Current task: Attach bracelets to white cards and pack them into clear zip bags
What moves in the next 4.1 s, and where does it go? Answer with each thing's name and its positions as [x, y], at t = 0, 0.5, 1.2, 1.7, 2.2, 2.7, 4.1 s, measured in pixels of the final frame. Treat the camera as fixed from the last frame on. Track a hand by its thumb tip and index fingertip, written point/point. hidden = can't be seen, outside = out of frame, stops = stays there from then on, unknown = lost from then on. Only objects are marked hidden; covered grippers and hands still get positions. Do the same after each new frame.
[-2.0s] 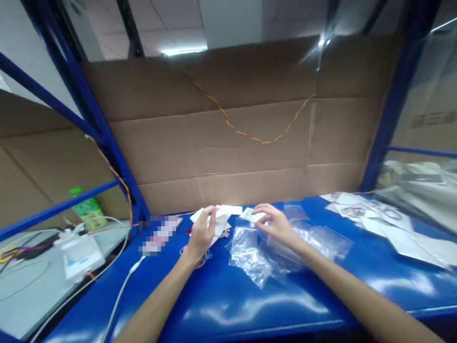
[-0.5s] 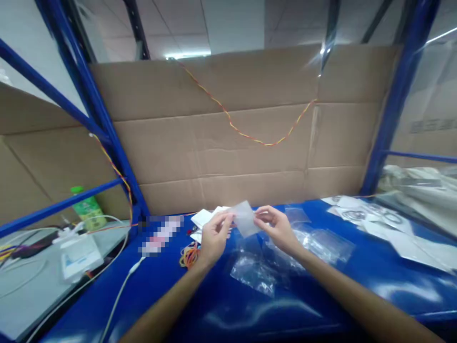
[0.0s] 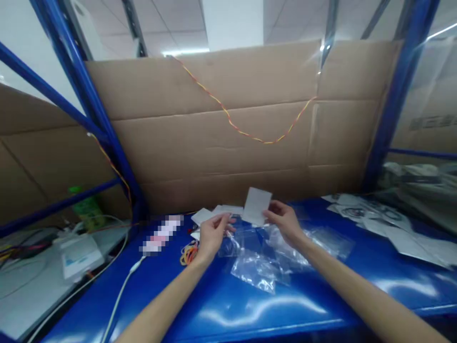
white card: [257, 206] [256, 205] [252, 206] [248, 212] [243, 229] [240, 235] [248, 227]
clear zip bag: [236, 239] [239, 238] [243, 245] [243, 247] [241, 246] [238, 243] [248, 223]
left hand: [231, 213]/[232, 216] [234, 217]/[233, 214] [244, 224]/[244, 229] [248, 230]/[248, 236] [244, 223]/[245, 227] unknown
right hand: [261, 212]/[262, 206] [261, 209]/[262, 207] [260, 211]/[265, 194] [257, 216]/[261, 197] [255, 217]/[255, 212] [251, 226]/[247, 217] [257, 214]/[255, 209]

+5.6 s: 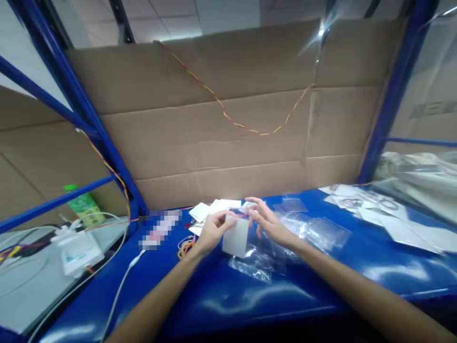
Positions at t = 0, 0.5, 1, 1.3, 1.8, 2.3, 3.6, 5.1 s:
white card: [236, 236] [237, 238] [237, 237] [234, 239] [235, 246] [235, 247] stops
clear zip bag: [236, 233] [237, 236] [238, 234] [234, 236] [235, 243] [236, 244] stops
red bracelet: hidden [256, 234] [255, 211] [260, 216] [246, 225] stops
left hand: [238, 219]/[238, 220] [239, 220]/[239, 221] [239, 218]/[240, 217] [239, 218]/[238, 223] [243, 223]/[240, 229] [245, 224]/[245, 225] stops
right hand: [248, 212]/[245, 200] [243, 223]/[238, 224] [256, 202]/[253, 207] [257, 204]/[256, 211] [249, 218]/[244, 215] [250, 220]/[243, 217] [247, 220]/[247, 226] [244, 223]/[244, 227]

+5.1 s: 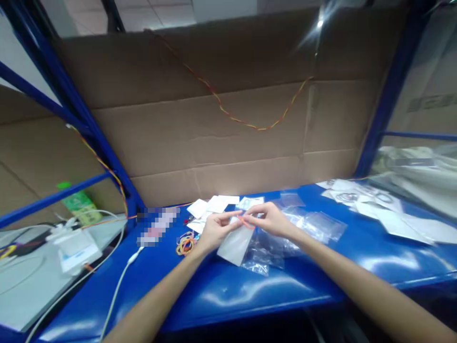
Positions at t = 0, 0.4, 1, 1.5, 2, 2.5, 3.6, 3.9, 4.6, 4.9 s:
white card: [236, 243] [235, 243] [235, 242] [234, 242] [233, 241] [235, 240] [237, 220] [235, 222] [234, 218] [231, 217]
clear zip bag: [236, 241] [236, 241] [236, 240] [235, 240] [234, 239] [236, 238] [238, 218] [236, 220] [234, 215] [232, 213]
left hand: [242, 222]/[243, 214] [243, 220]/[244, 214] [244, 219]/[245, 216] [243, 219]/[245, 216] [243, 218]/[244, 214] [241, 217]/[245, 213] [244, 225]/[238, 233] [245, 225]/[241, 233] [242, 219]/[244, 215] [240, 217]/[242, 216]
right hand: [242, 218]/[243, 222] [241, 222]/[243, 226] [244, 215]/[246, 224] [243, 217]/[244, 221] [246, 211]/[241, 221] [243, 227]/[242, 224] [249, 210]/[245, 208] [246, 219]/[243, 220] [247, 215]/[246, 191] [245, 212]/[249, 213]

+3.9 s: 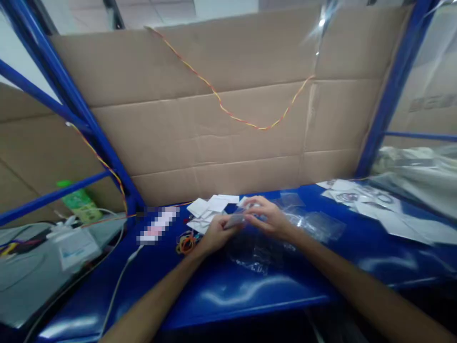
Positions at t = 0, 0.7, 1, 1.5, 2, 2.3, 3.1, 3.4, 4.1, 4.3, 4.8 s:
white card: [235, 221] [234, 218] [231, 217] [234, 209] [242, 209] [244, 215] [244, 225] [245, 227] [245, 223] stops
clear zip bag: [236, 219] [234, 214] [231, 212] [235, 205] [244, 204] [244, 210] [244, 223] [245, 225] [245, 221] stops
red bracelet: hidden hidden hidden hidden [241, 204] [243, 211] [241, 219] [242, 221] [242, 219] stops
left hand: [244, 224]/[240, 232] [242, 218]/[244, 215] [240, 217]/[242, 215] [242, 225]/[240, 205] [248, 229]/[238, 200] [235, 211]/[236, 205] [234, 210]/[231, 205] [235, 211]/[235, 204] [234, 210]/[234, 204] [235, 211]/[234, 204] [235, 211]/[235, 211]
right hand: [245, 218]/[242, 219] [247, 214]/[246, 190] [245, 211]/[249, 213] [239, 226]/[234, 210] [245, 214]/[239, 212] [245, 211]/[243, 218] [249, 206]/[254, 199] [249, 213]/[243, 200] [247, 211]/[243, 200] [247, 211]/[244, 203] [247, 210]/[247, 207]

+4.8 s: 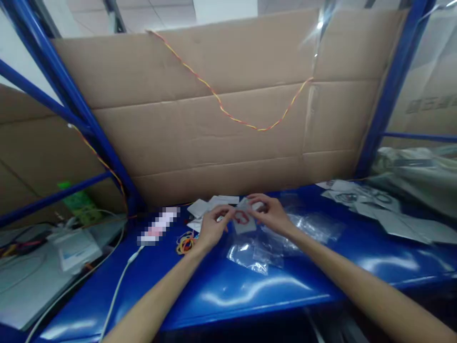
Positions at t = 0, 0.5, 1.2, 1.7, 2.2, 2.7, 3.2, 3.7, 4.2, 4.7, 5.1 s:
white card: [243, 220] [245, 227] [243, 228] [243, 229] [242, 227] [233, 216] [249, 191] [262, 196] [253, 205] stops
clear zip bag: [243, 218] [245, 225] [243, 226] [243, 227] [242, 226] [233, 215] [249, 191] [262, 196] [253, 205] stops
red bracelet: [241, 217] [242, 221] [240, 221] [240, 222] [239, 220] [229, 212] [247, 188] [261, 195] [252, 202] stops
left hand: [235, 211]/[235, 212] [238, 212]/[236, 214] [236, 212]/[236, 210] [236, 211]/[235, 210] [234, 209]/[236, 217] [224, 203]/[226, 210] [229, 208]/[231, 206] [246, 234]/[247, 237] [238, 231]/[241, 226] [233, 215]/[237, 212] [226, 220]/[228, 211]
right hand: [247, 211]/[247, 207] [246, 212]/[243, 206] [245, 212]/[243, 216] [245, 211]/[242, 213] [246, 210]/[242, 211] [239, 227]/[244, 233] [255, 201]/[253, 204] [260, 201]/[260, 203] [257, 204]/[258, 208] [250, 214]/[251, 216] [263, 195]/[261, 202]

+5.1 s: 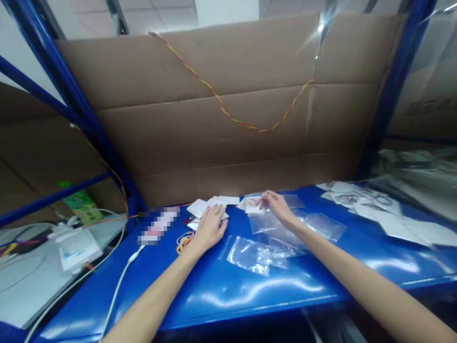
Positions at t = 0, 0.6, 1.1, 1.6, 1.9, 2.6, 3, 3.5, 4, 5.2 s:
white card: hidden [248, 203] [254, 209] [248, 216] [250, 232] hidden hidden [249, 235] [250, 233] [252, 218]
clear zip bag: [261, 214] [249, 212] [248, 224] [231, 219] [209, 201] [209, 201] [212, 201] [218, 203] [229, 212] [218, 203]
pale pink bracelet: hidden [241, 230] [219, 221] [222, 218] [222, 222] [224, 228] stops
left hand: [226, 221]/[229, 212] [245, 231]/[255, 219] [227, 214]/[233, 208] [221, 204]/[220, 208] [203, 198]/[203, 202] [203, 198]/[202, 202] [206, 199]/[204, 203] [216, 204]/[215, 208] [227, 212]/[224, 212] [217, 204]/[214, 201]
right hand: [263, 196]/[262, 203] [255, 201]/[251, 203] [253, 206]/[252, 210] [248, 216]/[241, 215] [246, 223]/[245, 220] [232, 239]/[225, 233] [235, 237]/[227, 234] [235, 228]/[232, 227] [237, 216]/[239, 212] [250, 216]/[245, 203]

